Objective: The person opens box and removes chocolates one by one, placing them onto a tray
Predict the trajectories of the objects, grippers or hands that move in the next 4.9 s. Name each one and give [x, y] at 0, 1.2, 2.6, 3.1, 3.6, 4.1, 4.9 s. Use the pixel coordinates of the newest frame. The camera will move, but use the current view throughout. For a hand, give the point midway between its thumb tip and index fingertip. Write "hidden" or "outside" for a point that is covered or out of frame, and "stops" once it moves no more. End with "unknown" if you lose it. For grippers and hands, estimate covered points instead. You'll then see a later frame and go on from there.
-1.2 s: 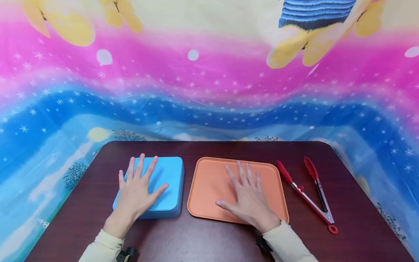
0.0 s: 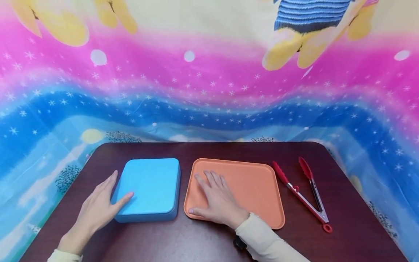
left hand: [125, 182] [123, 197] stops
right hand: [193, 191] [173, 199] [170, 197] stops

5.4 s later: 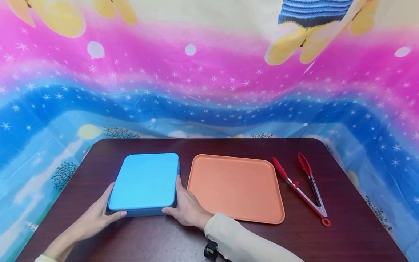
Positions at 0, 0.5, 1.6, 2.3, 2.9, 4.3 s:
blue square box lid: [145, 180] [145, 180] [146, 174] [149, 174] [145, 184] [130, 207]
left hand: [122, 194] [122, 193] [123, 185] [121, 188] [114, 199] [92, 219]
right hand: [172, 191] [173, 190] [173, 184] [177, 183] [177, 194] [166, 209]

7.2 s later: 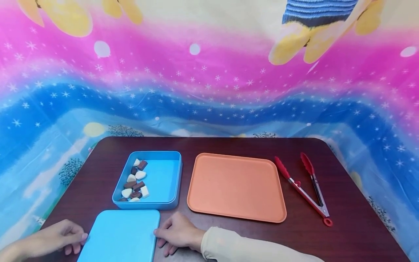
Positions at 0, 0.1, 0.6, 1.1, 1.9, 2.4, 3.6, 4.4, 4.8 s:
left hand: [83, 240] [85, 235] [93, 208] [103, 192] [118, 174] [124, 169] [129, 163] stops
right hand: [155, 240] [156, 238] [164, 228] [176, 220] [203, 203] [224, 191] [276, 179] [309, 182] [310, 189]

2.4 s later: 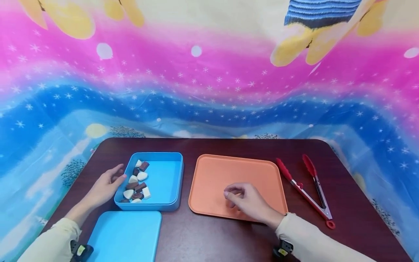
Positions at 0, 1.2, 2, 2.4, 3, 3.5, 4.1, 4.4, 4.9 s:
red and steel tongs: [309, 191] [309, 191] [309, 190] [308, 189] [312, 176] [286, 173] [260, 175] [248, 177] [234, 176]
right hand: [226, 193] [277, 180] [311, 184] [312, 191] [316, 179] [290, 177] [264, 178] [252, 182] [237, 182]

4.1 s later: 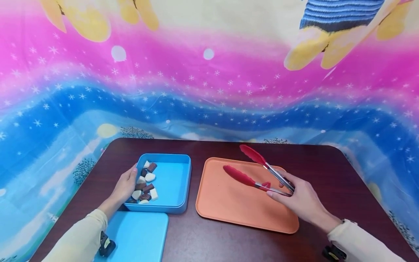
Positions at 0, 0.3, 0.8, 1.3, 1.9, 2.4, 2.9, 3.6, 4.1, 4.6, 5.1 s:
red and steel tongs: [272, 181] [260, 183] [246, 181] [229, 181] [213, 182] [198, 182] [191, 176] [184, 175] [178, 177] [177, 177] [181, 178]
right hand: [275, 183] [262, 187] [246, 187] [232, 188] [215, 187] [202, 190] [195, 178] [189, 179] [183, 182] [183, 182] [187, 182]

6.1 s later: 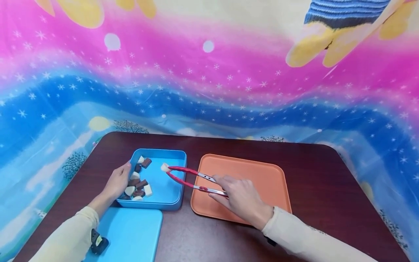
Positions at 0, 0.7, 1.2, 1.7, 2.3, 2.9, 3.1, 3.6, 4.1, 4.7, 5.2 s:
red and steel tongs: [204, 183] [231, 184] [241, 182] [241, 180] [245, 180] [252, 177] [250, 175] [239, 173] [224, 172] [206, 178] [196, 177]
white heart-shaped chocolate: [165, 167] [194, 164] [209, 162] [212, 164] [217, 165] [221, 168] stops
right hand: [212, 188] [238, 191] [248, 187] [247, 187] [251, 186] [259, 182] [256, 180] [243, 176] [227, 174] [212, 183] [202, 186]

